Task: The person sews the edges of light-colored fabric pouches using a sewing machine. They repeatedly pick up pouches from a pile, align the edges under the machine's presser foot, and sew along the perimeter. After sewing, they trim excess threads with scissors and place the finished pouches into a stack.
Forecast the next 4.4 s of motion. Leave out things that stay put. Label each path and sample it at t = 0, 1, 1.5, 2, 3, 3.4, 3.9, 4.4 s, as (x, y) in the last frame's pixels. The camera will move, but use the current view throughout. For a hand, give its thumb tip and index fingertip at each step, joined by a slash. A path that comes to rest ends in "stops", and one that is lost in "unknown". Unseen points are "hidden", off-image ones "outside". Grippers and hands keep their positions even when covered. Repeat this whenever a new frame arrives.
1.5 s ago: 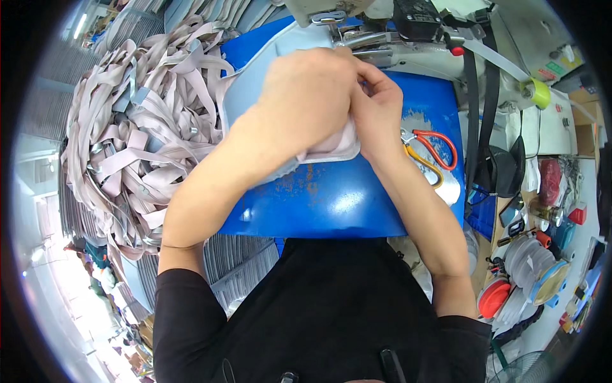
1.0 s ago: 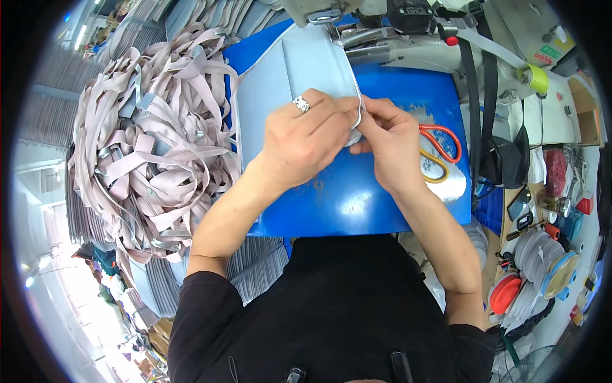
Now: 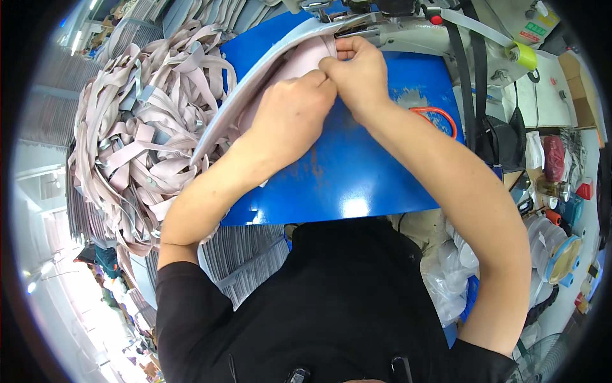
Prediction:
light blue pouch with bound edges: (268, 77) (266, 98) (261, 83) (299, 102) (256, 46) (283, 52) (291, 49) (204, 42)
left hand: (313, 102)/(328, 91) (275, 54)/(290, 37) (333, 73)/(332, 53) (362, 162)/(367, 126) (316, 73)/(334, 56) (248, 76)/(283, 38) (249, 60)/(298, 43) (270, 55)/(295, 35)
right hand: (325, 60)/(331, 50) (330, 47)/(328, 43) (336, 51)/(330, 45) (368, 137)/(363, 114) (335, 57)/(326, 49) (322, 44)/(327, 45) (335, 65)/(335, 52) (330, 50)/(329, 47)

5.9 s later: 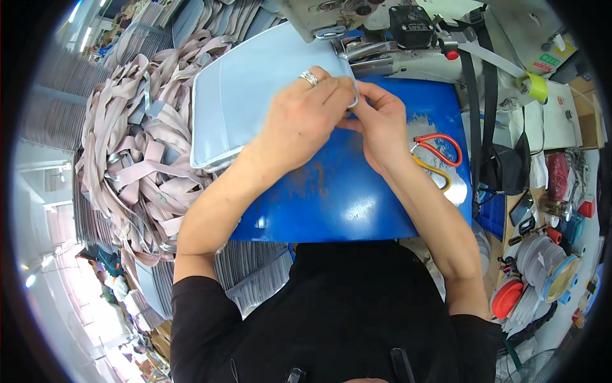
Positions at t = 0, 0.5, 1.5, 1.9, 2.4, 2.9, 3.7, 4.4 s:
light blue pouch with bound edges: (256, 91) (297, 66) (231, 69) (250, 105) (317, 158) (308, 141) (298, 125) (286, 105)
left hand: (331, 107)/(348, 91) (292, 103)/(313, 62) (313, 76)/(331, 58) (332, 91)/(338, 68) (345, 87)/(342, 67) (247, 136)/(246, 119) (235, 120)/(229, 101) (242, 132)/(230, 109)
right hand: (344, 92)/(339, 86) (332, 73)/(334, 70) (341, 71)/(345, 72) (343, 68)/(342, 70) (351, 103)/(352, 96) (359, 97)/(345, 90) (402, 72)/(395, 82) (360, 96)/(345, 82)

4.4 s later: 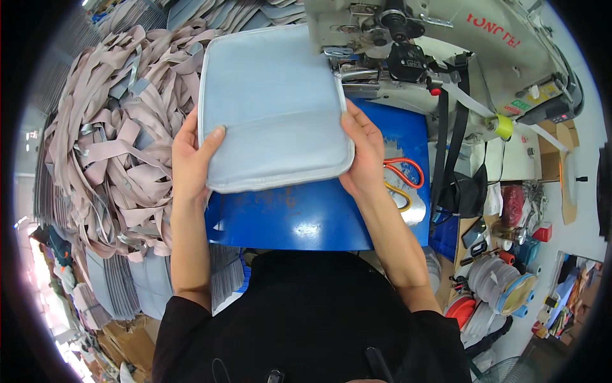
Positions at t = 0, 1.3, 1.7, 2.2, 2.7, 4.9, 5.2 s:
light blue pouch with bound edges: (274, 110) (252, 112) (254, 115) (257, 117) outside hidden hidden
red and yellow handled scissors: (396, 175) (396, 175) (381, 186) (333, 134) (350, 146) (364, 147) (364, 147)
pink zipper strip loop: hidden hidden hidden hidden hidden (32, 149) (226, 157)
left hand: (226, 129)/(216, 104) (229, 152)/(215, 134) (226, 152)/(216, 135) (224, 151)/(215, 133) (179, 6)/(174, 0) unknown
right hand: (346, 114)/(332, 99) (551, 144)/(555, 136) (405, 200)/(407, 155) (330, 156)/(343, 123) (350, 163)/(357, 136) (311, 138)/(353, 68) (272, 162)/(272, 163)

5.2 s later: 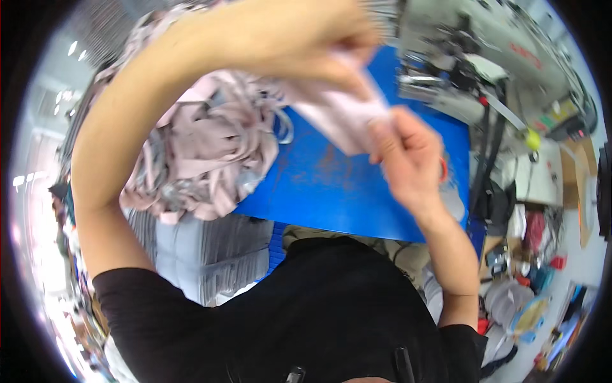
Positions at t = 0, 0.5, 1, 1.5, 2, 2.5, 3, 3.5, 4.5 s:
pink zipper strip loop: (339, 113) (367, 131) (377, 144) (359, 152) (388, 224) (380, 155) (372, 138) (364, 140) hidden
light blue panel with mesh pocket: hidden hidden hidden (56, 122) (326, 157) (343, 185) (349, 175) (346, 177) (355, 142)
left hand: (355, 86)/(334, 61) (363, 95)/(345, 83) (88, 73)/(80, 69) (51, 117)/(50, 105) (275, 193)/(296, 181) (360, 159)/(357, 142) (339, 121)/(330, 111) (337, 128)/(328, 114) (372, 77)/(372, 76)
right hand: (373, 128)/(369, 131) (379, 171)/(380, 133) (413, 147)/(413, 122) (394, 142)/(387, 126) (394, 146)/(387, 151) (383, 176)/(388, 174) (387, 174)/(390, 172) (383, 177)/(381, 172) (396, 138)/(388, 126)

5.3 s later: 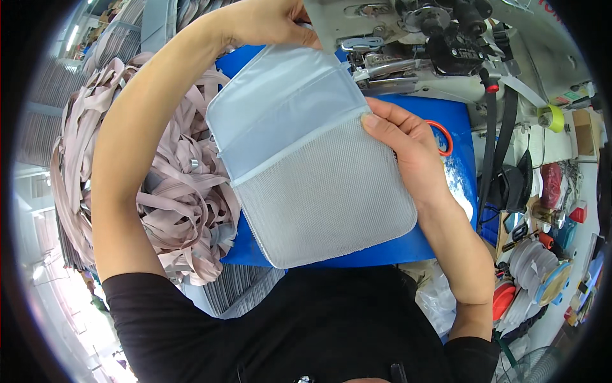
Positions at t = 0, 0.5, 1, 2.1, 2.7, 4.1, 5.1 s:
pink zipper strip loop: hidden hidden hidden (358, 181) (357, 168) (355, 160) (357, 163)
light blue panel with mesh pocket: (308, 155) (306, 138) (302, 131) (279, 50) (226, 95) (312, 122) (271, 72)
left hand: (309, 48)/(342, 27) (309, 30)/(336, 11) (329, 9)/outside (269, 110)/(344, 93) (323, 114)/(347, 85) (269, 184)/(317, 145) (262, 133)/(342, 112)
right hand: (367, 119)/(353, 106) (374, 97)/(358, 88) (369, 87)/(356, 89) (362, 101)/(350, 90) (358, 99)/(351, 90) (369, 132)/(366, 116) (367, 127)/(355, 101)

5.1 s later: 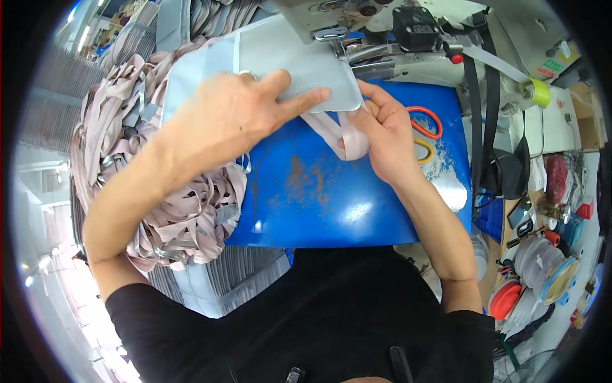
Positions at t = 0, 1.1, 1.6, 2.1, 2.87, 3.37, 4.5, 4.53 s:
pink zipper strip loop: (342, 136) (365, 178) (364, 122) (324, 163) (344, 130) (354, 125) (365, 114) (365, 113)
light blue panel with mesh pocket: (268, 62) (327, 184) (306, 138) (292, 82) (241, 74) (293, 95) (298, 117) (296, 117)
left hand: (260, 110)/(325, 91) (357, 118)/(355, 81) (294, 210)/(344, 181) (280, 139)/(340, 111) (310, 95)/(318, 79) (342, 141)/(347, 89) (340, 162)/(365, 145) (343, 163)/(368, 147)
right hand: (350, 106)/(342, 86) (347, 93)/(340, 79) (363, 135)/(350, 117) (355, 117)/(346, 97) (349, 84)/(342, 71) (364, 145)/(356, 113) (364, 139)/(358, 119) (364, 144)/(357, 125)

